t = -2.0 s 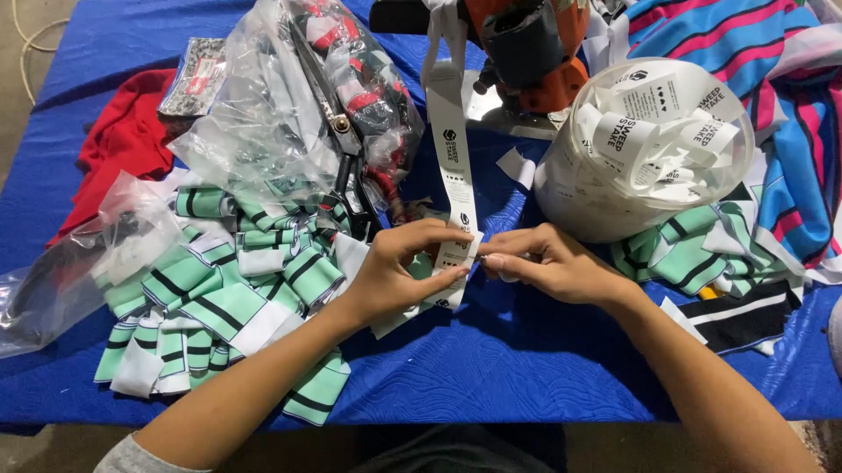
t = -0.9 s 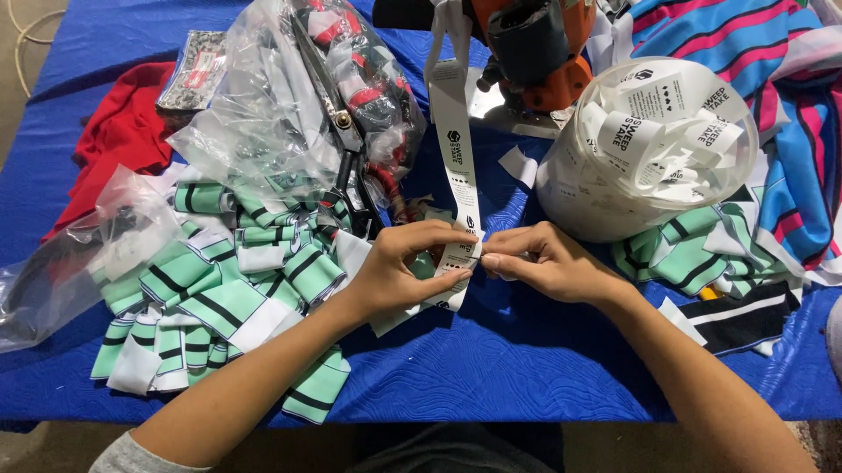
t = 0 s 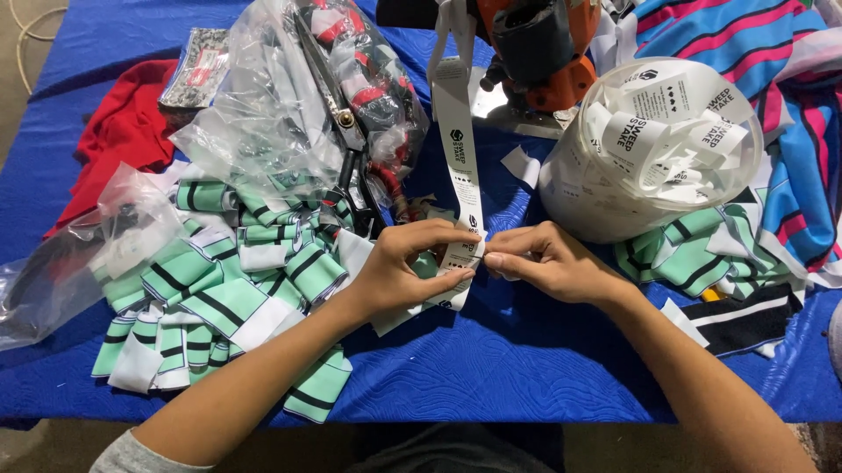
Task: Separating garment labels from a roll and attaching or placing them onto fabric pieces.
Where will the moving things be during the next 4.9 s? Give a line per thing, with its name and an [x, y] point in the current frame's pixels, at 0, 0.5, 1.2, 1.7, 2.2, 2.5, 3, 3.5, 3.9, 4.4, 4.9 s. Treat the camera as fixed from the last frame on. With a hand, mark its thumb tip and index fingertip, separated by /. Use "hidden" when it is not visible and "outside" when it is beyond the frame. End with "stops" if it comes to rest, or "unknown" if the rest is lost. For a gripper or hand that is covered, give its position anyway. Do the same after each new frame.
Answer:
right hand: [484, 261]/[463, 265] [484, 261]/[466, 270] [483, 260]/[469, 272] [484, 260]/[464, 263] [484, 260]/[464, 265] [482, 259]/[465, 268] [481, 259]/[470, 278] [478, 260]/[482, 285] [476, 262]/[472, 281] [476, 261]/[470, 280] [473, 260]/[482, 287]

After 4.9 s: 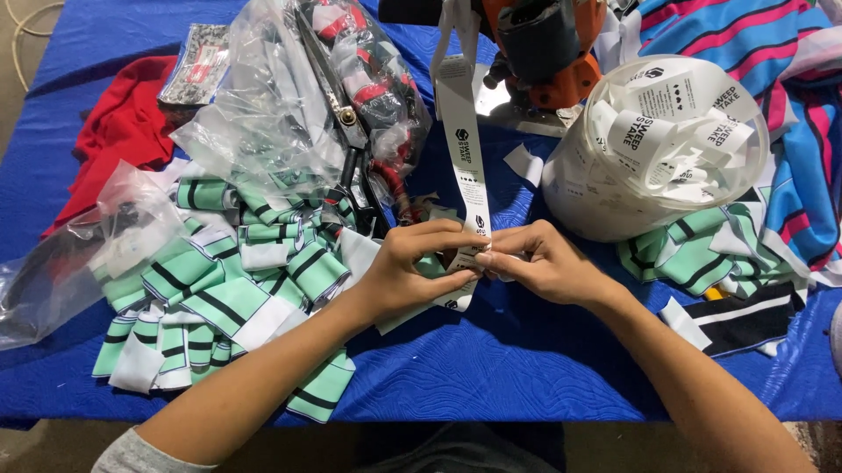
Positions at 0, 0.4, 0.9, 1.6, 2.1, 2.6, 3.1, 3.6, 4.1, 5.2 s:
long white printed label ribbon: [467, 177] [468, 178] [468, 179] [465, 177] [444, 170] [449, 170] [451, 169] [459, 171] [468, 149] [468, 149]
thread snips wrapped in white cloth: [491, 264] [490, 263] [491, 264] [490, 263] [515, 244] [522, 245] stops
cut white printed label piece: hidden hidden hidden hidden [449, 263] [458, 263] [463, 253] [506, 227] [663, 179] [663, 167]
left hand: [476, 273]/[488, 237] [476, 271]/[488, 237] [476, 271]/[488, 238] [476, 270]/[489, 233] [463, 246]/[456, 196] [471, 253]/[471, 206] [469, 243]/[471, 218] [472, 249]/[476, 237] [499, 229]/[497, 201] [675, 230]/[642, 196]
right hand: [476, 259]/[485, 286] [475, 259]/[491, 287] [474, 258]/[490, 287] [471, 256]/[480, 284] [477, 244]/[479, 231] [478, 242]/[476, 240] [472, 246]/[478, 227] [537, 214]/[529, 216] [702, 160]/[701, 156] [686, 205]/[665, 207]

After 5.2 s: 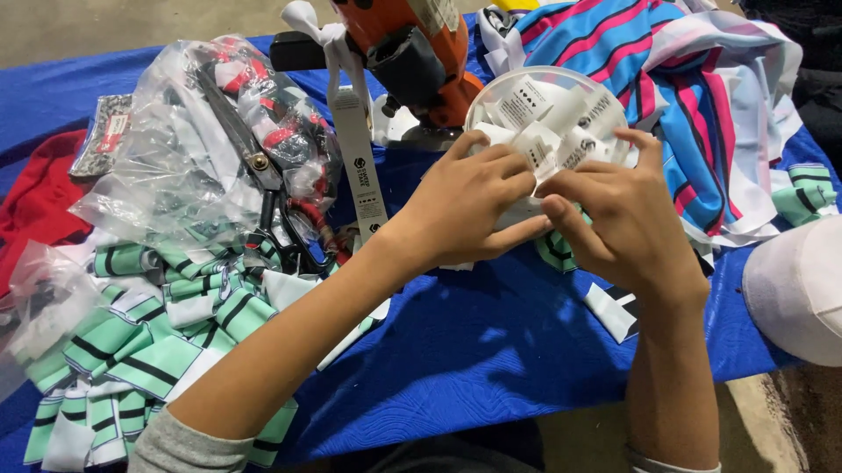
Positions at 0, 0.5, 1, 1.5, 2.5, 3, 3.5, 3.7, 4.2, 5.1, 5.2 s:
long white printed label ribbon: [363, 181] [363, 181] [363, 181] [363, 181] [363, 181] [363, 181] [359, 187] [356, 187] [379, 201] [366, 227] [373, 226]
thread snips wrapped in white cloth: [457, 264] [457, 264] [457, 264] [457, 264] [457, 264] [457, 264] [418, 244] [446, 229] [444, 249] [432, 276] [444, 256]
cut white printed label piece: [553, 164] [559, 168] [560, 154] [551, 164] [535, 156] [555, 170] stops
left hand: [552, 222]/[527, 195] [560, 193]/[553, 144] [551, 239]/[553, 186] [529, 214]/[522, 181] [535, 192]/[515, 182] [413, 203]/[405, 195] [364, 255]/[371, 241] [360, 251]/[368, 236] [357, 265]/[356, 252] [369, 250]/[354, 221] [380, 269]/[360, 232]
right hand: [544, 200]/[545, 202] [619, 184]/[576, 159] [552, 188]/[549, 188] [554, 190]/[533, 198] [549, 175]/[534, 192] [619, 194]/[588, 162] [432, 261]/[425, 233] [452, 243]/[445, 225] [405, 253]/[416, 261] [399, 291]/[407, 295] [407, 253]/[413, 266]

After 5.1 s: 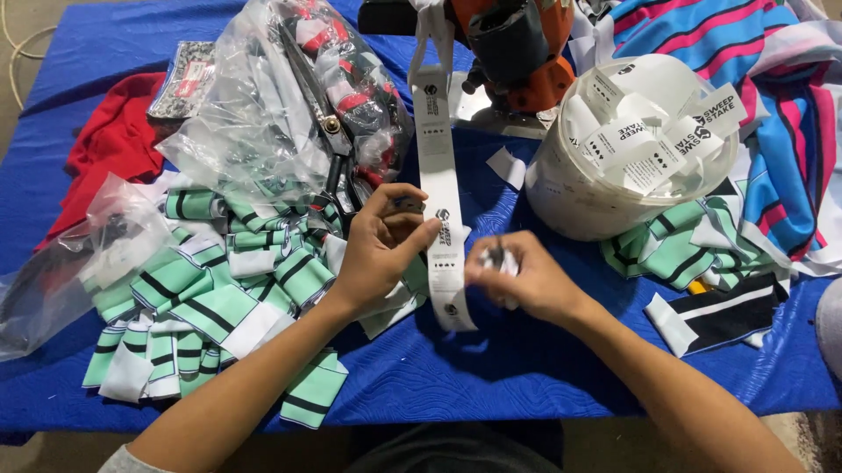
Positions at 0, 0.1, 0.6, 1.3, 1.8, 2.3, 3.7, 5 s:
thread snips wrapped in white cloth: [500, 263] [514, 245] [494, 272] [504, 234] [497, 243] [499, 255] [477, 261] [466, 261]
left hand: [442, 227]/[430, 196] [453, 248]/[436, 208] [439, 221]/[426, 187] [455, 261]/[452, 235] [440, 240]/[449, 217] [454, 257]/[460, 220] [459, 272]/[466, 230] [457, 272]/[467, 233]
right hand: [464, 273]/[469, 278] [476, 236]/[478, 251] [451, 292]/[464, 295] [463, 240]/[467, 242] [495, 221]/[466, 231] [486, 255]/[461, 251] [466, 260]/[481, 289] [462, 261]/[478, 289]

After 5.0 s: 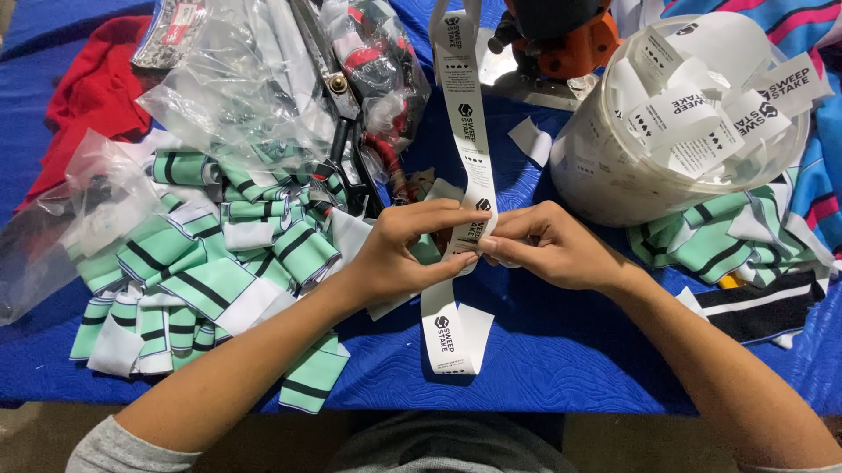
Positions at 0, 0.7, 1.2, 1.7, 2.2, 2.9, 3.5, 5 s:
long white printed label ribbon: [476, 171] [476, 171] [475, 172] [438, 135] [441, 132] [457, 116] stops
thread snips wrapped in white cloth: [492, 251] [488, 250] [488, 251] [501, 216] [519, 205] stops
longer cut white printed label piece: hidden hidden hidden [447, 299] [451, 288] [452, 257] [472, 229] [446, 222]
left hand: [473, 257]/[487, 215] [474, 257]/[491, 211] [473, 257]/[491, 211] [456, 222]/[452, 165] [461, 231]/[452, 168] [473, 254]/[470, 255] [450, 215]/[440, 189] [449, 209]/[440, 178]
right hand: [478, 246]/[494, 276] [471, 243]/[488, 276] [470, 245]/[485, 275] [486, 218]/[480, 194] [466, 240]/[476, 236] [497, 210]/[520, 221] [451, 254]/[463, 252] [464, 243]/[433, 233]

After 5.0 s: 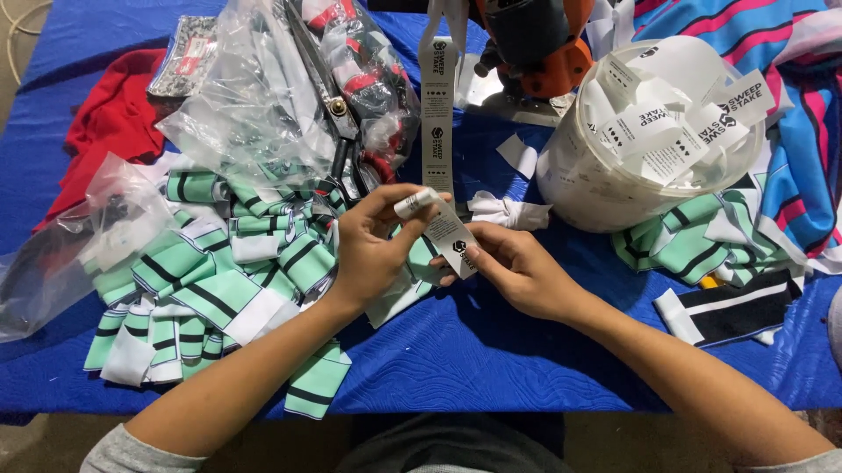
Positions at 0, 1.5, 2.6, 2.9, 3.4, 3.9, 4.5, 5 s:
long white printed label ribbon: [437, 145] [437, 145] [437, 145] [437, 145] [439, 139] [460, 158] [444, 169] [433, 165]
thread snips wrapped in white cloth: [508, 212] [508, 212] [508, 212] [508, 212] [506, 198] [509, 221] [486, 245] [501, 222]
longer cut white printed label piece: [441, 230] [672, 155] [661, 148] [672, 150] stops
left hand: [443, 216]/[434, 188] [668, 149]/[678, 155] [651, 167]/[674, 119] [487, 200]/[477, 183] [446, 210]/[446, 207] [466, 242]/[459, 220] [451, 225]/[450, 204] [442, 210]/[442, 185]
right hand: [457, 248]/[429, 239] [718, 157]/[723, 155] [698, 234]/[690, 167] [656, 257]/[641, 240] [508, 209]/[507, 176] [470, 223]/[487, 241] [457, 262]/[469, 272] [496, 208]/[463, 205]

